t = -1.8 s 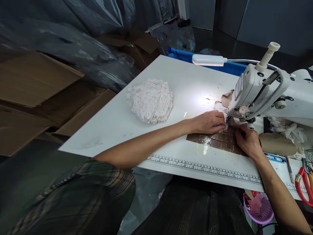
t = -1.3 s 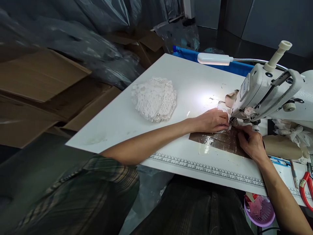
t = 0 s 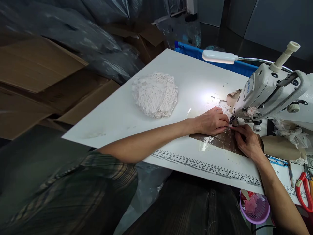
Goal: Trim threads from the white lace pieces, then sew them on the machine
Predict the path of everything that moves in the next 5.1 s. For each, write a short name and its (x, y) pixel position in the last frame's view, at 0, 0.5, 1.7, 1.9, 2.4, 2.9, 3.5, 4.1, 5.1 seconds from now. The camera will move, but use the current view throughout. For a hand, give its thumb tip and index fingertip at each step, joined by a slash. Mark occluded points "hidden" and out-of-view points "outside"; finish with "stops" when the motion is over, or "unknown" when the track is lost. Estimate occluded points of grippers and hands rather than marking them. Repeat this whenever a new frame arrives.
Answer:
blue thread snips: (277, 161) (277, 161) (264, 163) (250, 152) (235, 124) (234, 123) (240, 154) stops
white lace piece: (225, 110) (225, 111) (229, 114) (229, 113) (228, 112) (227, 112) (222, 121) (225, 112) (224, 123)
left hand: (226, 127)/(227, 128) (226, 127)/(226, 129) (230, 125)/(231, 120) (230, 124)/(233, 114) (228, 121)/(232, 112) (228, 122)/(232, 112) (226, 115)/(227, 114) (226, 125)/(222, 128) (229, 119)/(226, 120)
right hand: (236, 132)/(229, 129) (236, 133)/(228, 127) (264, 166)/(263, 168) (245, 152)/(244, 150) (233, 125)/(238, 129) (231, 122)/(236, 124) (236, 149)/(237, 149) (237, 130)/(230, 125) (241, 129)/(235, 126)

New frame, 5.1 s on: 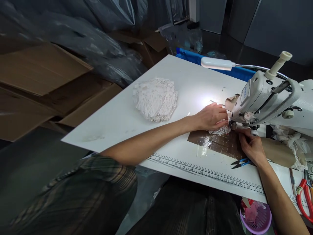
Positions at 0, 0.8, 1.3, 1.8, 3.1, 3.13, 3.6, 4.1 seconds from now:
white lace piece: (223, 127) (224, 117) (225, 118) (224, 116) (225, 117) (225, 117) (225, 115) (225, 114)
left hand: (227, 123)/(225, 124) (225, 128)/(226, 131) (226, 127)/(223, 130) (226, 130)/(223, 131) (224, 133)/(223, 131) (224, 134)/(223, 131) (223, 135)/(225, 127) (224, 132)/(227, 125)
right hand: (239, 133)/(234, 130) (239, 134)/(233, 131) (239, 133)/(234, 131) (236, 136)/(227, 132) (231, 138)/(226, 129) (231, 138)/(226, 129) (241, 131)/(237, 135) (244, 132)/(244, 131)

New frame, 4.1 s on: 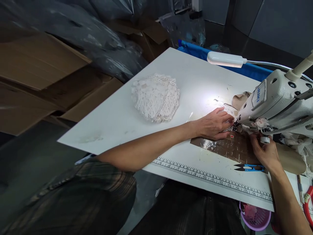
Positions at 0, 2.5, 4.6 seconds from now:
white lace piece: (230, 115) (213, 132) (230, 113)
left hand: (229, 134)/(232, 126) (228, 125)/(234, 115) (194, 122)/(195, 123)
right hand: (250, 135)/(250, 133) (259, 138)/(253, 139) (247, 166)/(246, 155)

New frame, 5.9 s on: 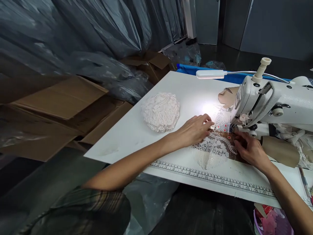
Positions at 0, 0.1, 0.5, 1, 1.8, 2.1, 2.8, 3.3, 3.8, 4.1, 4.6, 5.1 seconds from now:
white lace piece: (214, 148) (215, 149) (214, 151) (214, 148) (211, 137) (215, 135) (220, 132) (218, 132) (217, 133) stops
left hand: (211, 132)/(215, 127) (216, 134)/(220, 132) (225, 146)/(226, 145) (226, 140)/(227, 139) (226, 129)/(222, 128) (227, 126)/(228, 120) (223, 143)/(221, 145) (222, 144)/(221, 146) (222, 141)/(222, 142) (222, 144)/(221, 145) (223, 145)/(221, 147) (224, 140)/(226, 132)
right hand: (234, 141)/(232, 134) (238, 138)/(235, 135) (241, 138)/(237, 138) (232, 142)/(229, 136) (223, 140)/(226, 144) (230, 143)/(223, 141) (237, 140)/(230, 135) (234, 142)/(227, 134) (232, 151)/(223, 147) (230, 152)/(224, 148) (231, 151)/(224, 148) (232, 151)/(222, 143)

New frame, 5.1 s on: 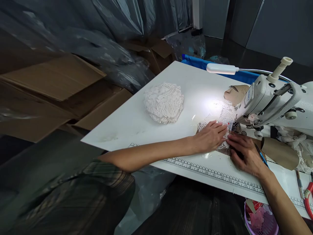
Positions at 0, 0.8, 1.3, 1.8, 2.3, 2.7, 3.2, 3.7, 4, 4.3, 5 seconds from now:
white lace piece: (219, 132) (222, 127) (222, 126) (223, 127) (221, 127) (222, 125) stops
left hand: (226, 137)/(228, 130) (226, 136)/(225, 138) (224, 136)/(223, 139) (225, 137)/(224, 138) (226, 138)/(222, 139) (225, 137)/(223, 137) (226, 137)/(226, 138) (226, 138)/(226, 137) (227, 138)/(228, 137) (226, 139)/(227, 139) (226, 141)/(225, 136)
right hand: (233, 149)/(224, 140) (240, 143)/(231, 136) (233, 149)/(223, 141) (236, 144)/(227, 138) (234, 138)/(230, 132) (242, 137)/(234, 134) (240, 140)/(233, 135) (240, 140)/(233, 135) (238, 142)/(230, 135) (237, 143)/(228, 136) (235, 145)/(225, 139)

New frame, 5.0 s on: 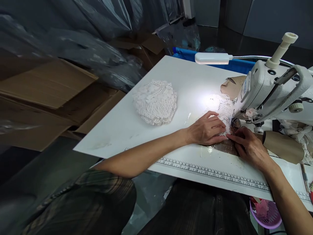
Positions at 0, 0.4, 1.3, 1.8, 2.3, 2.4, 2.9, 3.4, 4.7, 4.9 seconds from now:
left hand: (225, 138)/(224, 133) (225, 137)/(227, 127) (224, 138)/(226, 128) (225, 137)/(227, 127) (226, 134)/(228, 129) (226, 133)/(229, 129) (225, 133)/(230, 128) (225, 132)/(230, 128) (226, 132)/(229, 128) (227, 131)/(229, 125)
right hand: (235, 141)/(225, 136) (235, 141)/(225, 136) (235, 141)/(225, 136) (235, 142)/(225, 136) (235, 141)/(225, 135) (235, 141)/(225, 135) (235, 141)/(225, 135) (235, 140)/(225, 135) (235, 138)/(228, 131) (234, 136)/(228, 128)

